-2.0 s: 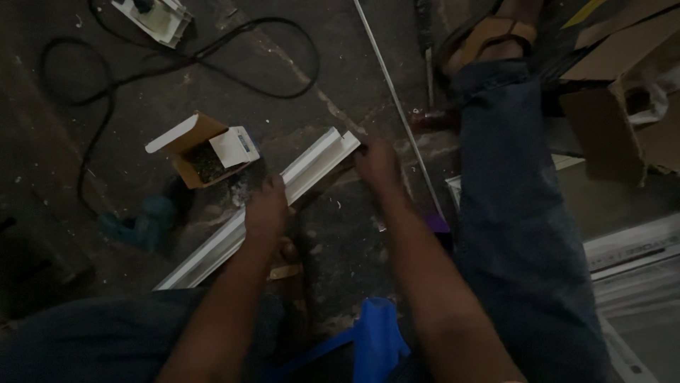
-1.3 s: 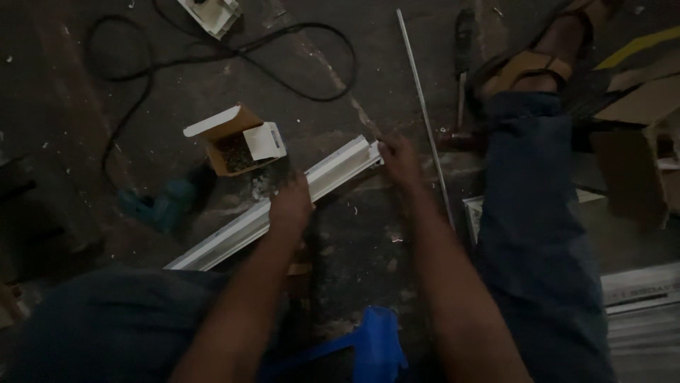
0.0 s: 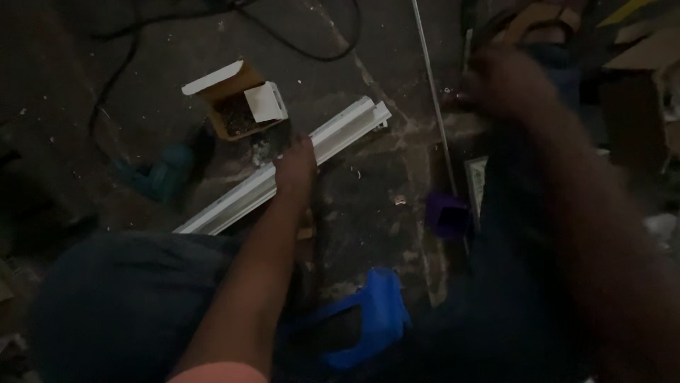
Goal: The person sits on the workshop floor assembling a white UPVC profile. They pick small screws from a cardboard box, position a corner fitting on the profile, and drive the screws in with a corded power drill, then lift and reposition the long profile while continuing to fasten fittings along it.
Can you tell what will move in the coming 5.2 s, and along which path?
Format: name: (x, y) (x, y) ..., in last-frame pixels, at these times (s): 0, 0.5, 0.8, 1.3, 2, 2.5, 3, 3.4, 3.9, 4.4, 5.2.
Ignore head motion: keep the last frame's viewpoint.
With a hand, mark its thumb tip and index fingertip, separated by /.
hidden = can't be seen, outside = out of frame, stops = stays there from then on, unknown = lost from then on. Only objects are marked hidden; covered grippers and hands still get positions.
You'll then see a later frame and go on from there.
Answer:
long white UPVC profile: (260, 187) (236, 201) (79, 200) stops
teal corded power drill: (165, 172) (165, 172) (165, 172) (165, 172) (165, 172) (165, 172) (165, 172) (165, 172) (165, 172) (165, 172) (168, 147)
left hand: (311, 161)/(302, 137) (346, 149)/(334, 114) (349, 135)/(321, 61) (337, 68)/outside (339, 58)/(313, 28) (323, 40)/(299, 36) (316, 33)/(294, 30) (270, 56)/(259, 55) (250, 99)/(251, 97) (235, 89)/(241, 90) (200, 157)/(175, 129)
right hand: (467, 93)/(473, 73) (390, 197)/(397, 199) (389, 196)/(399, 199) (383, 98)/(390, 89) (368, 83)/(373, 81) (382, 105)/(392, 98) (381, 106)/(392, 98) (397, 106)/(415, 86) (476, 162)/(492, 131) (420, 162)/(428, 146) (430, 162)/(438, 146)

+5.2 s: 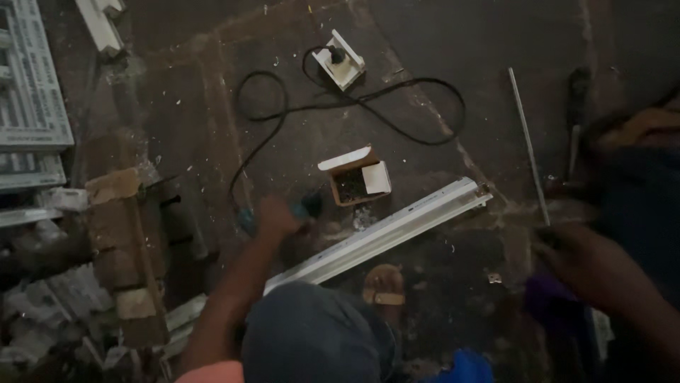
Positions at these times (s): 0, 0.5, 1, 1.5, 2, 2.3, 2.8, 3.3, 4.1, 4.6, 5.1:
teal corded power drill: (285, 213) (254, 201) hidden outside outside outside outside outside (647, 326) (562, 250) (545, 239)
small screw: hidden hidden hidden outside outside outside outside outside (528, 200) (489, 188) (487, 190)
left hand: (306, 222)/(289, 197) (276, 191)/(227, 161) unknown
right hand: (536, 254)/(543, 238) (531, 253)/(530, 235) outside outside outside outside outside outside (672, 351)/(648, 321) (572, 262)/(577, 260) (547, 250)/(560, 247)

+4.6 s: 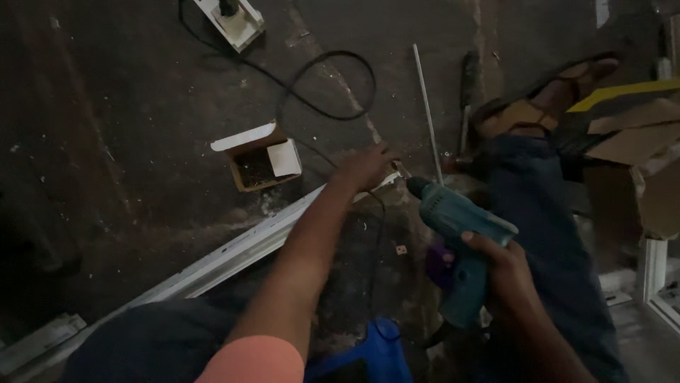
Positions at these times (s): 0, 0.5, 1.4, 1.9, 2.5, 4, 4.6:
teal corded power drill: (462, 226) (450, 217) (434, 198) (434, 198) (424, 195) (436, 221) (511, 246)
left hand: (391, 170)/(401, 156) (389, 172)/(399, 158) (388, 174)/(399, 157) (389, 171)/(398, 159) (386, 168)/(398, 160) (384, 167)/(400, 150) (380, 173)/(385, 160)
right hand: (468, 234)/(470, 231) (449, 226)/(457, 220) (423, 211)/(443, 194) (427, 213)/(447, 191) (415, 212)/(438, 179) (432, 246)/(454, 218) (512, 262)/(506, 255)

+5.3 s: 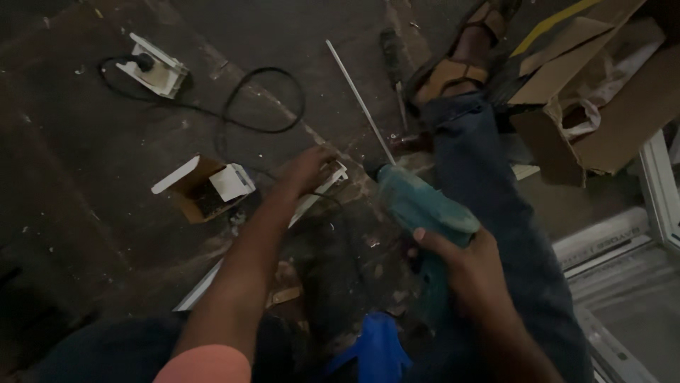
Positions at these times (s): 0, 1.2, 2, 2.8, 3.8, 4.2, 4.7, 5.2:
teal corded power drill: (427, 215) (359, 312) (372, 294) (356, 209) (334, 184) (334, 184) (344, 170) (332, 176)
left hand: (335, 168)/(335, 156) (236, 195)/(243, 194) (282, 190)/(292, 192) (334, 158)/(343, 154) (306, 156)/(301, 155) (332, 162)/(327, 169) (332, 161)/(320, 164) (333, 161)/(322, 168)
right hand: (419, 233)/(431, 222) (373, 304)/(376, 252) (392, 291)/(388, 248) (371, 231)/(385, 193) (348, 188)/(360, 185) (346, 191)/(365, 178) (367, 193)/(372, 174) (367, 191)/(345, 180)

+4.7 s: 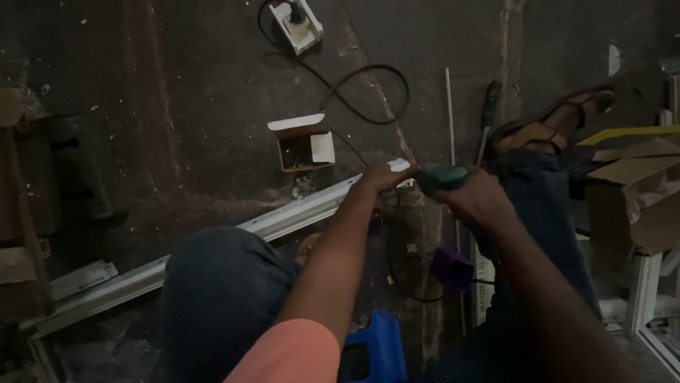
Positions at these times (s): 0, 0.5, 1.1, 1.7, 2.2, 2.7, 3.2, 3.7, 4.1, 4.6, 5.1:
long white UPVC profile: (266, 227) (266, 226) (268, 226) (277, 230) outside outside outside (449, 202) (449, 177) (488, 178) (480, 184)
teal corded power drill: (442, 179) (442, 179) (441, 180) (469, 214) (528, 254) (190, 108) (219, 195) (210, 195) stops
mallet with black grip and reddish head: (484, 138) (484, 138) (484, 138) (484, 138) (484, 138) (484, 138) (484, 138) (484, 138) (484, 138) (463, 164) (461, 161)
thin white rod: (453, 157) (453, 157) (453, 157) (453, 157) (453, 157) (453, 157) (453, 157) (453, 157) (453, 157) (419, 188) (422, 197)
left hand: (429, 168)/(400, 166) (427, 168)/(399, 170) (422, 173)/(402, 166) (416, 168)/(392, 164) (453, 147)/(504, 123) (220, 138)/(173, 66) (236, 191)/(205, 169) (291, 238)/(278, 206) (276, 229)/(270, 199) (286, 233)/(287, 197) (282, 233)/(281, 188)
right hand: (444, 205)/(450, 192) (451, 203)/(436, 187) (452, 204)/(440, 193) (468, 210)/(467, 209) (577, 353)/(620, 295) (509, 251)/(514, 238) (475, 237)/(482, 234) (430, 243)/(436, 240) (444, 199)/(453, 179) (419, 184)/(432, 185) (420, 188)/(428, 175)

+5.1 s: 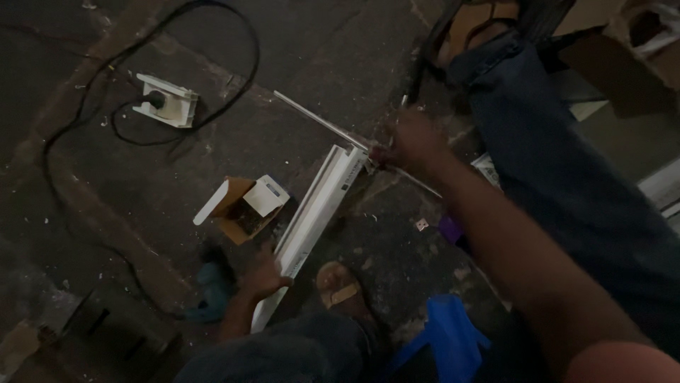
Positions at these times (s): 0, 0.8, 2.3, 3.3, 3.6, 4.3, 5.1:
long white UPVC profile: (292, 253) (289, 288) (280, 284) (231, 300) (196, 307) (139, 329) (176, 313)
mallet with black grip and reddish head: (402, 110) (394, 154) (381, 183) (416, 126) stops
thin white rod: (388, 165) (388, 165) (388, 165) (392, 168) (398, 167) (409, 124) (422, 98)
small white plastic fitting: (370, 167) (370, 167) (370, 167) (370, 167) (370, 167) (370, 167) (358, 133)
left hand: (296, 280)/(272, 238) (282, 264)/(272, 252) (276, 263)/(271, 252) (282, 261)/(279, 247) (284, 260)/(281, 245) (286, 263)/(285, 254) (297, 266)/(297, 248)
right hand: (385, 160)/(389, 138) (392, 153)/(404, 165) (378, 175)/(374, 181) (402, 169)/(401, 157) (401, 168)/(405, 156) (417, 140)/(420, 132) (373, 139)/(375, 119)

